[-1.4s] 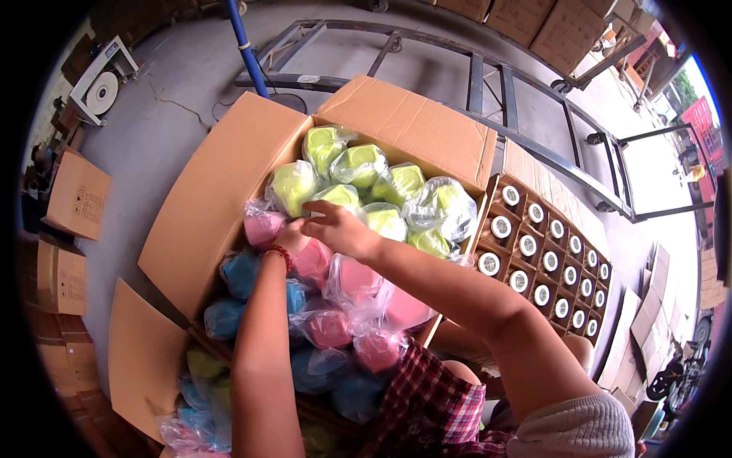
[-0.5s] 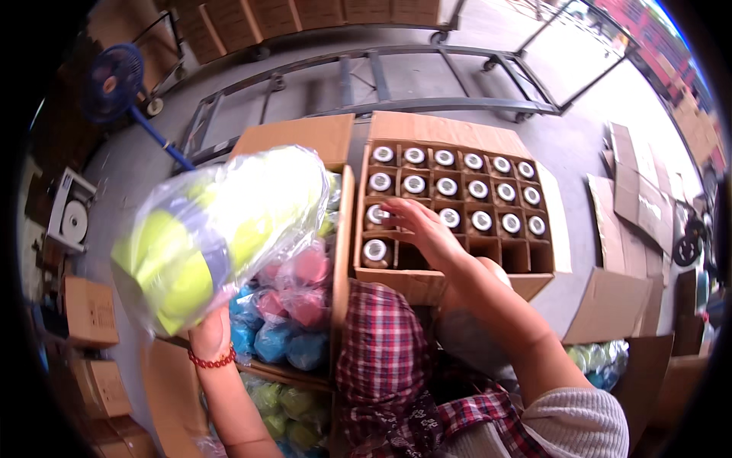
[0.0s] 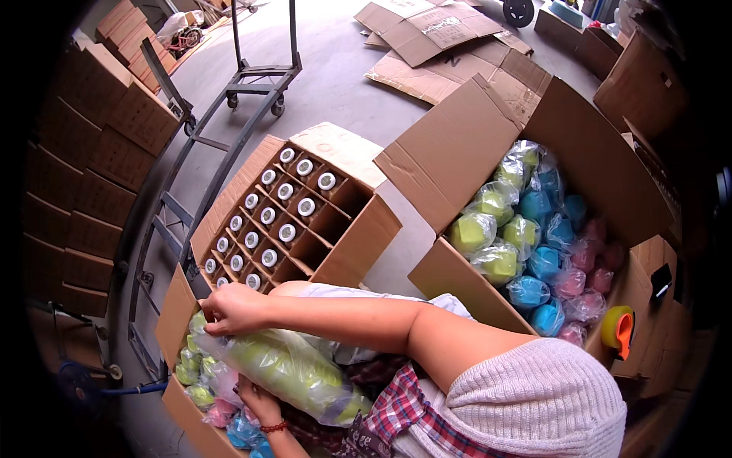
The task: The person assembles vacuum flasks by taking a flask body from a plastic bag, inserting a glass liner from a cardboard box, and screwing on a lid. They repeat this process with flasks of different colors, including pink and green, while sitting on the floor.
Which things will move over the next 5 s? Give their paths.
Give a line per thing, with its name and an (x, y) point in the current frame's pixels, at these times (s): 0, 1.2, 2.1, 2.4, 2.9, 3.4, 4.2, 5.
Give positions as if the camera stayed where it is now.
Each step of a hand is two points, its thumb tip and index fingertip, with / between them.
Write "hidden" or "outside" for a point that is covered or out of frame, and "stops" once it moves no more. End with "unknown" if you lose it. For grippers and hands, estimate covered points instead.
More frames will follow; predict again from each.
green flask body: (286, 372) (271, 388) (282, 372) (277, 370) (269, 351) (285, 357) (281, 385) (276, 378)
gray-purple screw lid: hidden (205, 372) (218, 342) (209, 347) (207, 344) (208, 337) (193, 357) (214, 352)
clear plastic bag: (280, 366) (303, 396) (362, 366) stops
left hand: (260, 372)/(246, 359) (214, 365)/(199, 359) (219, 353)/(202, 336) (190, 370)/(176, 341) (237, 329)/(218, 305) (210, 354)/(183, 328) (203, 333)/(172, 297) (218, 350)/(177, 327)
right hand: (212, 331)/(218, 321) (183, 353)/(192, 351) (188, 324)/(201, 355) (203, 311)/(210, 328) (185, 324)/(189, 355) (190, 299)/(201, 325) (180, 318)/(188, 348) (196, 346)/(203, 367)

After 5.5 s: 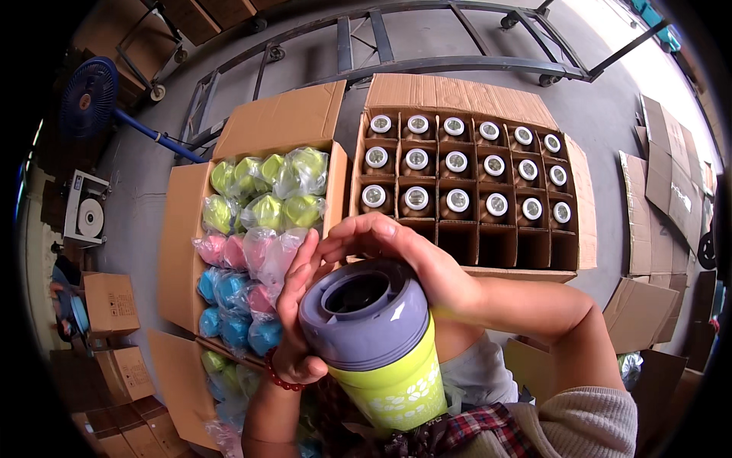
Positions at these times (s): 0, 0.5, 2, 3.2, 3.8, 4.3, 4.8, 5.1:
green flask body: (391, 384) (399, 364) (399, 364) (399, 364) (399, 364) (399, 364) (399, 364) (403, 372)
gray-purple screw lid: (364, 311) (262, 255) (280, 259) (258, 223) (263, 204) (251, 227) (308, 229) (372, 300)
silver glass liner: (369, 239) (367, 241) (381, 244) (316, 208) (367, 197) (347, 282) (377, 327) hidden
left hand: (319, 381)/(304, 245) (264, 267)/(280, 249) (290, 271)/(306, 260) (285, 214)/(310, 181) (287, 204)/(328, 169) (258, 251)/(267, 219) (296, 268)/(286, 224) (316, 307)/(350, 267)
right hand: (378, 219)/(328, 239) (378, 253)/(372, 246) (395, 245)/(394, 245) (371, 266)/(358, 251) (370, 98)/(356, 106) (337, 244)/(319, 211) (362, 201)/(351, 175) (427, 298)/(390, 263)

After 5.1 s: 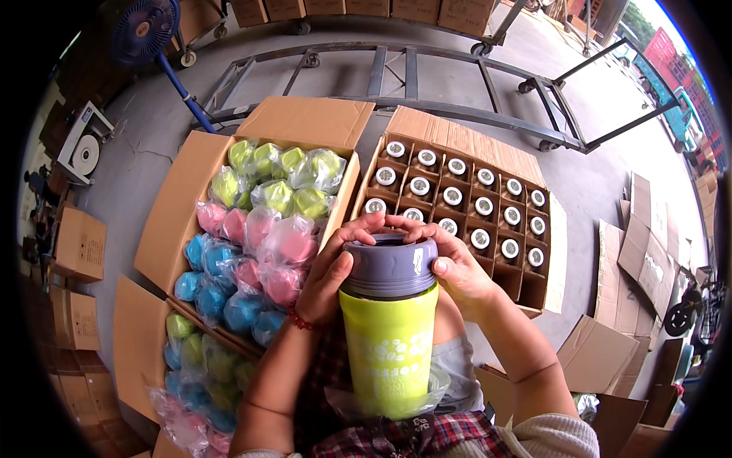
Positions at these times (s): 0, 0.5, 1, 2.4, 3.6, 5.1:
green flask body: (389, 349) (394, 353) (393, 352) (374, 339) (392, 341) (381, 339)
gray-purple screw lid: (389, 263) (391, 276) (390, 275) (374, 273) (406, 273) (391, 275)
left hand: (345, 256)/(373, 237) (351, 275)/(375, 263) (361, 266)/(377, 237) (326, 242)/(345, 259) (432, 280)/(426, 268) (341, 260)/(357, 266)
right hand: (435, 265)/(405, 240) (437, 284)/(411, 259) (438, 219)/(392, 234) (400, 233)/(401, 248) (416, 214)/(383, 222) (424, 237)/(415, 260)

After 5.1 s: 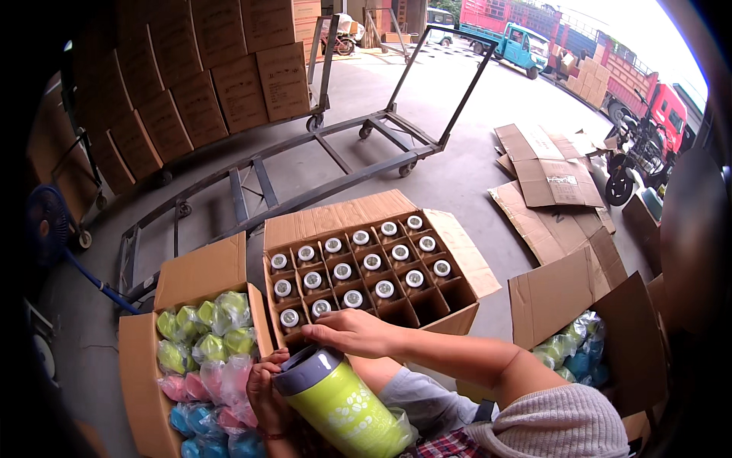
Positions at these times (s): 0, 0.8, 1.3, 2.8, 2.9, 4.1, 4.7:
green flask body: (343, 412) (355, 410) (366, 411) (373, 426) (370, 430) outside (332, 451)
gray-purple screw lid: (307, 366) (312, 360) (325, 363) (339, 398) (330, 403) outside (245, 453)
clear plastic bag: (398, 433) (398, 433) hidden outside outside outside (328, 448)
left hand: (266, 374)/(283, 373) (325, 364)/(307, 348) (304, 377)/(321, 368) outside outside outside outside/(249, 444)
right hand: (306, 330)/(321, 345) (290, 314)/(279, 341) (320, 324)/(309, 339) (356, 406)/(350, 383) (354, 416)/(339, 388) (332, 447)/(333, 442) (240, 362)/(242, 356)

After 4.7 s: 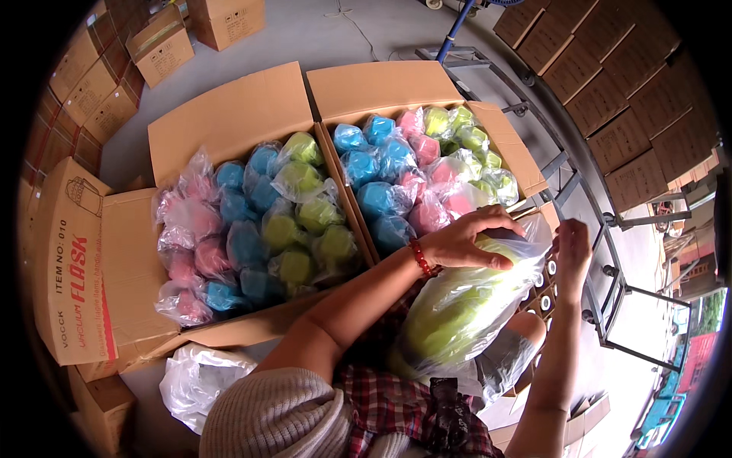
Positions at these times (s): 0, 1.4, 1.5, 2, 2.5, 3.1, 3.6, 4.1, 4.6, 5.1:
green flask body: (463, 303) (482, 142) (480, 138) (455, 132) (451, 145) stops
green flask body: (465, 164) hidden hidden hidden hidden (461, 171) (472, 184) (514, 196) (485, 335) (485, 321)
gray-purple screw lid: hidden hidden hidden hidden hidden hidden hidden (488, 135) (545, 297) (552, 293)
clear plastic bag: (469, 300) (485, 139) (484, 137) (456, 131) (451, 144) stops
clear plastic bag: (465, 164) hidden hidden hidden hidden (463, 168) (474, 181) (520, 190) (498, 347) (497, 346)
left hand: (507, 269)/(517, 238) (430, 141)/(430, 137) (434, 151)/(435, 148) (457, 146)/(456, 139) (442, 163)/(444, 150) (415, 210)/(419, 197) (413, 207)/(417, 198) (426, 173)/(419, 153) (534, 320)/(556, 281) (518, 295)/(521, 261)
right hand: (560, 228)/(559, 228) (491, 145)/(484, 145) (481, 142)/(473, 144) (428, 164)/(426, 164) (446, 182)/(440, 184) (459, 176)/(458, 169) (450, 178)/(448, 175) (556, 212)/(556, 201) (555, 303)/(561, 292) (560, 280)/(546, 288)

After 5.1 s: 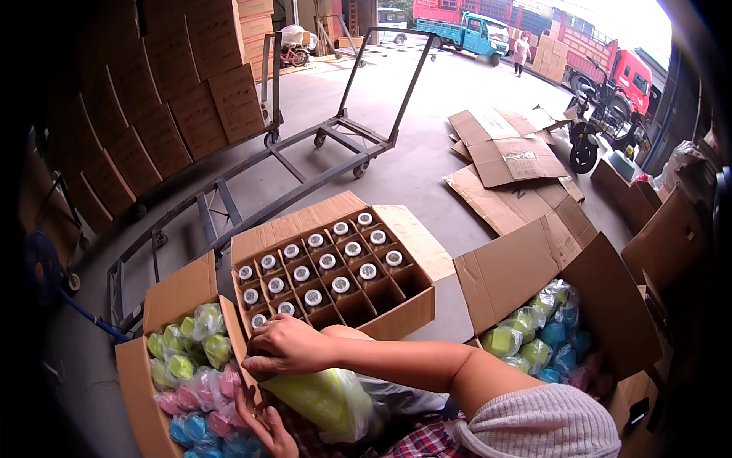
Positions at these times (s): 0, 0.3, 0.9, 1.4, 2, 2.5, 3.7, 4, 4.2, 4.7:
green flask body: (320, 398) (311, 390) (322, 394) (319, 391) (311, 388) (311, 388) (305, 378) stops
gray-purple screw lid: (271, 356) (269, 347) (251, 332) (274, 334) (256, 326) (257, 333) (220, 353) (199, 333) (192, 324) (187, 311)
silver glass liner: (260, 322) (260, 322) (260, 322) (260, 322) (260, 322) hidden (238, 310) (215, 304) (214, 303) (240, 298)
left hand: (273, 407)/(246, 385) (236, 365)/(250, 334) (328, 359)/(307, 306) (294, 350)/(260, 305) (267, 349)/(242, 304) (230, 340)/(220, 296) (232, 352)/(244, 339) (207, 324)/(221, 300) (200, 308)/(220, 284) (204, 304)/(219, 284)
right hand: (250, 361)/(268, 357) (255, 312)/(271, 339) (245, 313)/(226, 323) (239, 313)/(228, 337) (245, 290)/(227, 311) (237, 297)/(228, 312) (255, 310)/(248, 304) (247, 312)/(236, 305) (263, 323)/(251, 323) (234, 242)/(238, 246)

